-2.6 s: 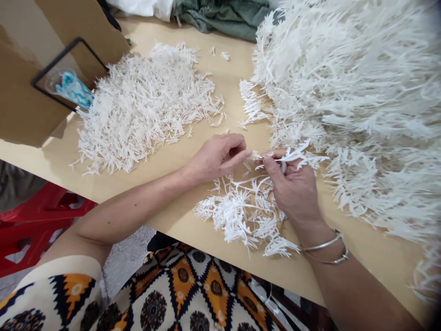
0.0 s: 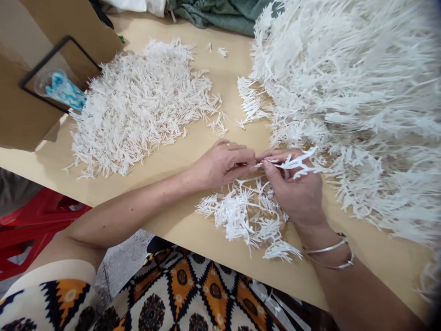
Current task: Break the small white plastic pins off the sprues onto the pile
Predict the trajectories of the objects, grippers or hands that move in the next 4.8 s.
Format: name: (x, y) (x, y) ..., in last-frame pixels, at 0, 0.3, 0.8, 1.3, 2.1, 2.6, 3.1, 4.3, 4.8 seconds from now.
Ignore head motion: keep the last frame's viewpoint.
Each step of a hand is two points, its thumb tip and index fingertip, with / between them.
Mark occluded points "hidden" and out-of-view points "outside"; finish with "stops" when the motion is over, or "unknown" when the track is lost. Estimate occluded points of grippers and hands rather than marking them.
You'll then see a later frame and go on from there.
white plastic sprue with pins: (256, 200) (271, 209) (260, 192) (264, 197) (264, 193) (264, 187) (254, 188) (258, 202) (259, 201)
left hand: (259, 169)/(248, 170) (262, 188)/(252, 190) (222, 120)/(211, 130) (247, 155)/(245, 149) (236, 165)/(234, 158) (238, 141)/(235, 129) (236, 135)/(231, 133) (255, 169)/(249, 164) (250, 158)/(242, 164)
right hand: (262, 162)/(268, 164) (268, 153)/(273, 155) (274, 155)/(278, 152) (272, 154)/(279, 150) (290, 153)/(301, 144) (305, 159)/(347, 133) (266, 182)/(279, 179) (255, 171)/(256, 170) (252, 171)/(250, 175)

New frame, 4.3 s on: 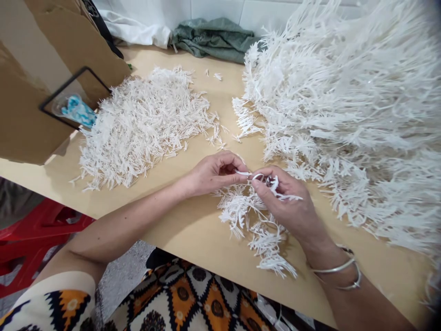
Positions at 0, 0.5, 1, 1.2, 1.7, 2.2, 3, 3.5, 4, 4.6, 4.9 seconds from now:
left hand: (251, 180)/(246, 176) (247, 170)/(239, 175) (219, 140)/(216, 145) (218, 141)/(216, 131) (242, 166)/(236, 171) (229, 147)/(226, 140) (251, 177)/(254, 170) (247, 173)/(241, 178) (215, 134)/(205, 121) (248, 178)/(245, 180) (244, 167)/(237, 174)

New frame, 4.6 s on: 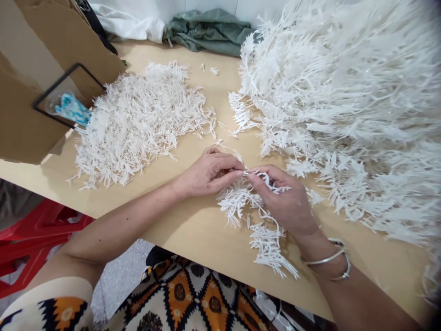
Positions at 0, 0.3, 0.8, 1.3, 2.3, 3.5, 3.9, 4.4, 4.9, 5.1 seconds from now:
white plastic sprue with pins: (255, 210) (254, 211) (253, 208) (254, 210) (261, 198) (249, 210) (262, 204) (258, 194) (251, 207) (249, 209)
left hand: (244, 174)/(241, 176) (240, 163)/(234, 170) (229, 149)/(233, 134) (246, 166)/(227, 175) (248, 169)/(246, 157) (250, 176)/(238, 183) (256, 192)/(235, 197) (222, 141)/(214, 122) (248, 170)/(240, 172) (253, 178)/(242, 180)
right hand: (249, 177)/(249, 177) (249, 180)/(247, 183) (256, 174)/(256, 177) (250, 178)/(250, 180) (274, 166)/(270, 169) (252, 173)/(250, 173) (267, 161)/(266, 163) (266, 163)/(267, 164) (253, 171)/(251, 170) (258, 167)/(257, 165)

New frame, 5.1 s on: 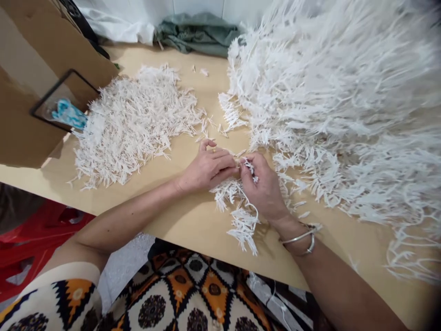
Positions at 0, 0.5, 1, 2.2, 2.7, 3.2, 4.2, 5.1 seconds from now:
white plastic sprue with pins: (238, 202) (246, 190) (245, 195) (252, 195) (251, 195) (253, 193) (241, 193) (246, 189)
left hand: (240, 174)/(232, 176) (215, 141)/(214, 121) (243, 169)/(243, 159) (197, 127)/(186, 121) (230, 168)/(230, 163) (231, 165)/(225, 160) (226, 159)/(228, 155) (208, 138)/(202, 138)
right hand: (246, 164)/(245, 162) (250, 165)/(259, 153) (245, 165)/(252, 159) (265, 155)/(262, 154) (274, 157)/(261, 149) (299, 169)/(301, 150) (235, 168)/(230, 168) (242, 160)/(241, 166)

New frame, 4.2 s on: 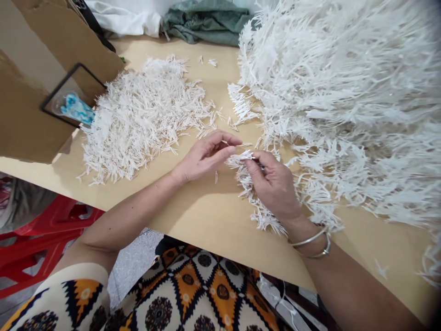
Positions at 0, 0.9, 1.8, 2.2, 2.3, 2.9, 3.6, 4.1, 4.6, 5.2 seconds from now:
white plastic sprue with pins: (254, 188) (259, 185) (258, 200) (257, 200) (257, 200) (260, 182) (259, 188) stops
left hand: (238, 151)/(239, 148) (219, 129)/(212, 129) (242, 162)/(240, 165) (240, 164)/(236, 168) (239, 164)/(235, 169) (203, 120)/(195, 123) (246, 161)/(238, 160) (241, 161)/(235, 160) (237, 151)/(230, 155) (220, 134)/(222, 125)
right hand: (247, 161)/(242, 161) (254, 153)/(254, 159) (246, 164)/(247, 170) (244, 161)/(242, 166) (243, 161)/(242, 167) (254, 154)/(258, 161) (247, 158)/(252, 168) (244, 161)/(244, 167) (244, 162)/(248, 170) (246, 162)/(251, 171)

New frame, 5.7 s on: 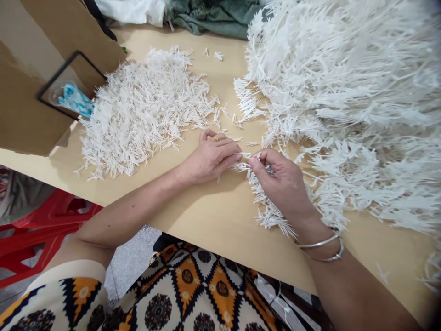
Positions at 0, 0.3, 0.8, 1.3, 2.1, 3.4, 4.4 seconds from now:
white plastic sprue with pins: (260, 191) (271, 189) (265, 186) (261, 186) (261, 190) (262, 194) (275, 181)
left hand: (244, 157)/(236, 161) (251, 168)/(241, 173) (241, 146)/(243, 132) (247, 154)/(241, 150) (249, 156)/(241, 157) (250, 155)/(240, 156) (260, 177)/(244, 179)
right hand: (250, 160)/(254, 169) (264, 150)/(269, 159) (257, 155)/(259, 156) (251, 159)/(253, 154) (251, 160)/(251, 161) (253, 158)/(253, 159) (275, 145)/(278, 147)

